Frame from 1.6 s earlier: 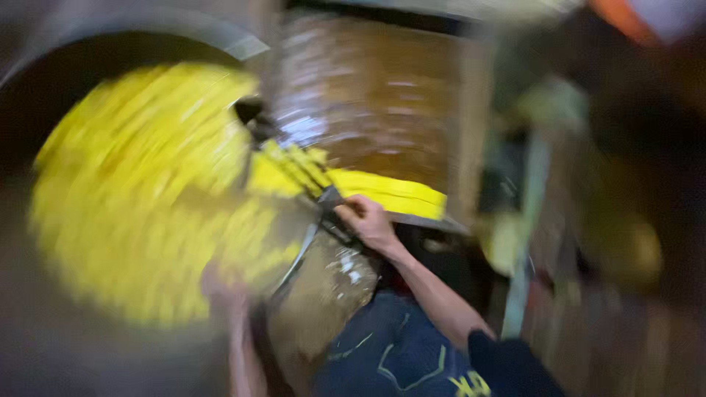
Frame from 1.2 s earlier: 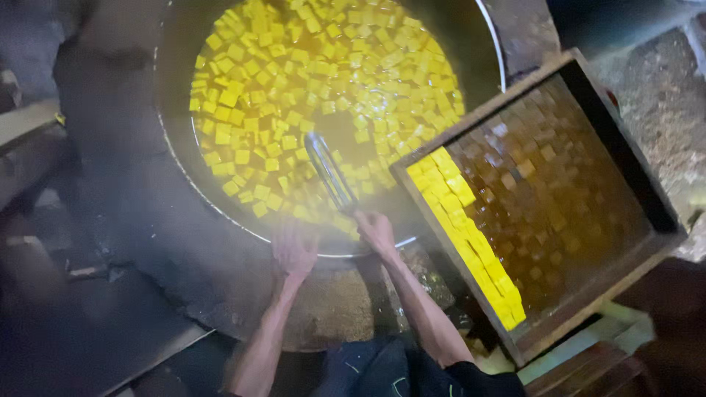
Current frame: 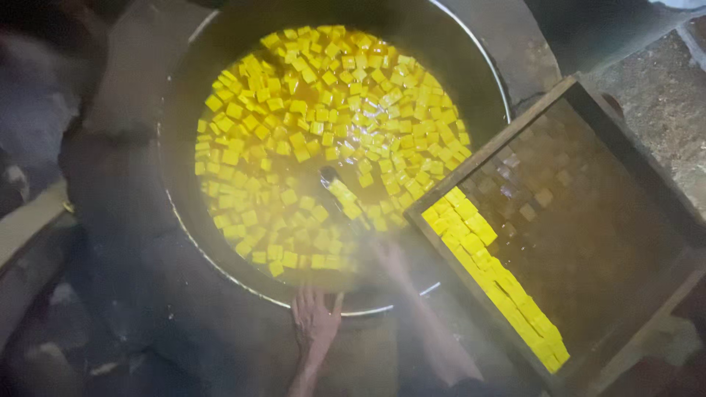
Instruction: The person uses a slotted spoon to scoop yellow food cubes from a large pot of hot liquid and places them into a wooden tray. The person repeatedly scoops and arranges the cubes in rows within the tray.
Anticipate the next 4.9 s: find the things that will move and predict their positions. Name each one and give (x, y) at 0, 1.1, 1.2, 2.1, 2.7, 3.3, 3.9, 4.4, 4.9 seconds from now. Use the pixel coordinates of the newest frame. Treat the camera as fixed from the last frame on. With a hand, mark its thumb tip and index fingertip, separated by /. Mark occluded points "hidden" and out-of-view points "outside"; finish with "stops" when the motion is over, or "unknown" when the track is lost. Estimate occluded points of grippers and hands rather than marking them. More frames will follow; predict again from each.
long slotted metal spoon: (347, 202) (532, 271) (544, 280) (546, 294) (363, 228) (345, 179) (347, 204) (315, 184) (328, 179)
scoop of yellow food cubes: (345, 198) (532, 253) (542, 267) (513, 270) stops
scoop of yellow food cubes: hidden hidden hidden hidden hidden hidden (344, 204) (302, 166) (318, 163)
left hand: (340, 296)/(318, 284) (344, 287)/(334, 275) (368, 285)/(356, 274) (495, 289)/(493, 275) (347, 293)/(325, 280) (352, 306)/(336, 297) stops
right hand: (368, 241)/(375, 244) (565, 326)/(566, 318) (573, 335)/(579, 328) (570, 348)/(577, 340) (381, 252)/(381, 266) (341, 186)/(345, 196) (366, 233)/(370, 243) (317, 192)/(325, 199) (336, 196)/(344, 201)

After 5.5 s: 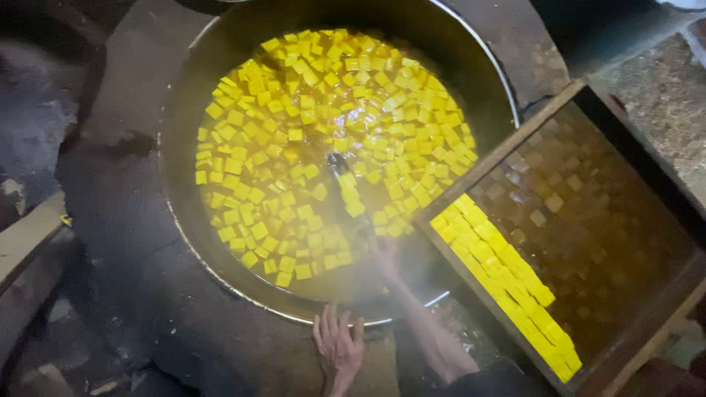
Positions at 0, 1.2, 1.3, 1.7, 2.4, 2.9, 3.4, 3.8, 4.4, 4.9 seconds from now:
long slotted metal spoon: (353, 198) (540, 263) (576, 300) (597, 340) (642, 375) (473, 238) (355, 219) (322, 179) (368, 206) (367, 127)
scoop of yellow food cubes: (351, 195) (559, 263) (597, 304) (597, 350) (582, 337) (571, 329) stops
scoop of yellow food cubes: hidden hidden hidden hidden hidden hidden hidden (310, 154) (365, 194) (365, 111)
left hand: (360, 321)/(345, 313) (347, 308)/(333, 308) (345, 308)/(333, 305) (423, 302)/(417, 293) (569, 361)/(568, 339) (358, 292)/(338, 277) (354, 295)/(334, 285) (359, 304)/(340, 295) (360, 305)/(343, 297) (357, 308)/(337, 299)
right hand: (369, 233)/(372, 240) (572, 333)/(572, 324) (614, 367)/(618, 358) outside outside (499, 311)/(498, 300) (366, 235)/(372, 239) (340, 208)/(345, 214) (373, 221)/(377, 233) (369, 172)/(368, 175)

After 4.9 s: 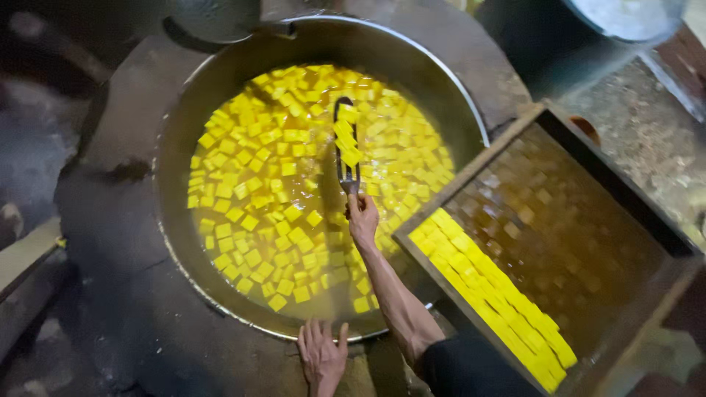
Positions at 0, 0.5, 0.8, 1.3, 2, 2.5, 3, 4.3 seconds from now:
long slotted metal spoon: (347, 151) (498, 230) (505, 241) (532, 302) (538, 269) (467, 204) (339, 252) (322, 230)
scoop of yellow food cubes: (346, 137) (494, 215) (470, 231) stops
left hand: (344, 326)/(324, 318) (338, 323)/(318, 315) (333, 323)/(319, 314) (464, 230)/(478, 217) (443, 220)/(461, 207) (306, 313)/(289, 299) (320, 323)/(299, 310) (324, 331)/(306, 319)
right hand: (351, 192)/(350, 195) (526, 284)/(530, 282) (525, 283)/(534, 280) (562, 354)/(575, 356) (569, 323)/(581, 320) (482, 280)/(481, 273) (358, 276)/(364, 286) (325, 240)/(334, 241)

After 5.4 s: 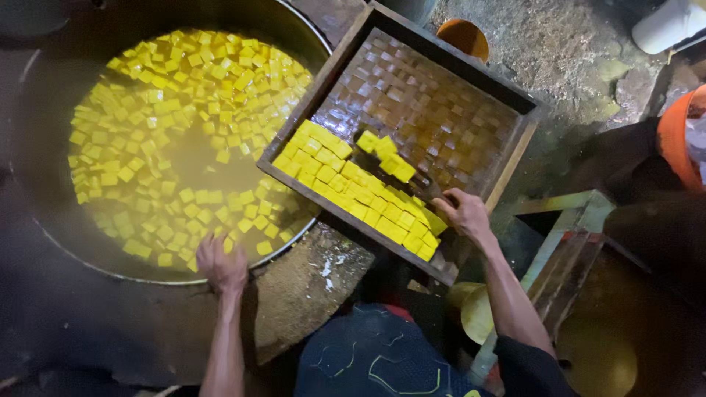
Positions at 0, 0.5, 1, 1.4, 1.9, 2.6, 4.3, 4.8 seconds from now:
long slotted metal spoon: (399, 169) (426, 175) (399, 150) (238, 183) (231, 160) (222, 163) (322, 177) (452, 211)
scoop of yellow food cubes: (386, 156) (373, 166) stops
scoop of yellow food cubes: hidden hidden hidden hidden hidden (207, 150) (312, 153) (442, 193)
left hand: (242, 236)/(225, 229) (352, 176)/(346, 160) (321, 193)/(314, 180) (239, 246)/(219, 241) (252, 255)/(238, 256) (244, 251)/(229, 251) (234, 251)/(219, 248) (243, 261)/(236, 256)
right hand: (436, 200)/(445, 195) (451, 220)/(457, 213) (418, 210)/(421, 204) (265, 203)/(277, 211) (240, 168)/(253, 164) (253, 193)/(261, 188) (350, 220)/(352, 213) (485, 259)/(495, 252)

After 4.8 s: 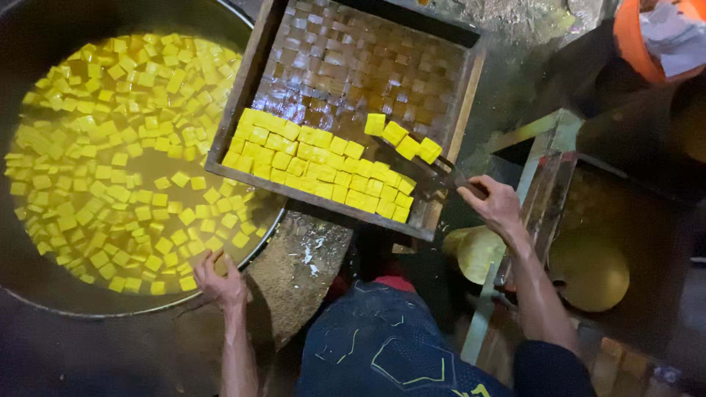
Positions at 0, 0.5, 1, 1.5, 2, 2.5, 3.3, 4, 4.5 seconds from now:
long slotted metal spoon: (418, 153) (437, 147) (475, 172) (262, 141) (234, 201) (180, 184) (215, 167) (196, 190) (219, 189)
scoop of yellow food cubes: (403, 138) (393, 154) stops
scoop of yellow food cubes: hidden hidden hidden hidden hidden (157, 185) (179, 187) (197, 189) (218, 187)
left hand: (227, 256)/(218, 253) (368, 176)/(362, 165) (406, 195)/(402, 175) (216, 242)/(193, 240) (234, 252)/(217, 253) (238, 255)/(224, 258) (239, 257)/(229, 261) (237, 255)/(225, 258) (234, 254)/(219, 257)
right hand: (459, 192)/(468, 183) (474, 189)/(485, 183) (494, 225)/(498, 222) (316, 190)/(318, 190) (254, 210)/(273, 210) (206, 188)/(217, 178) (220, 175)/(240, 172) (232, 205)/(244, 208) (252, 204)/(271, 205)

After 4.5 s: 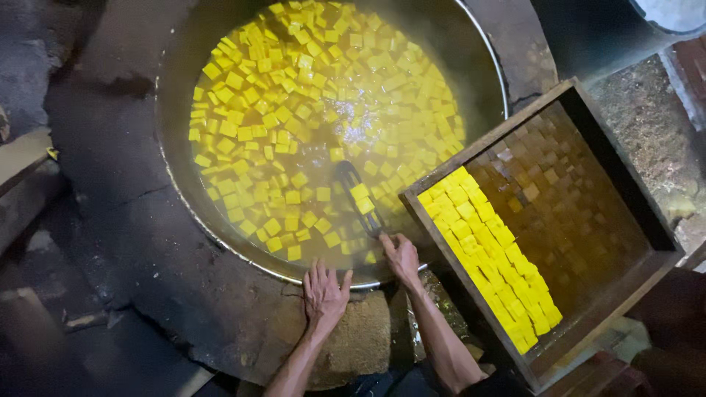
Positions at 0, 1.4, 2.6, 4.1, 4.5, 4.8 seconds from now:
long slotted metal spoon: (361, 201) (337, 150) (489, 210) (335, 167) (326, 154) (346, 188)
scoop of yellow food cubes: (362, 198) (334, 134) (476, 194) (480, 185) stops
scoop of yellow food cubes: hidden hidden hidden hidden (317, 132) (346, 187)
left hand: (349, 273)/(331, 262) (345, 277)/(328, 271) (434, 214)/(433, 202) (334, 272)/(312, 261) stops
right hand: (382, 236)/(390, 245) (341, 173)/(348, 175) (510, 256)/(515, 254) (340, 173)/(347, 175) (343, 198)/(346, 205) (361, 224)/(364, 231)

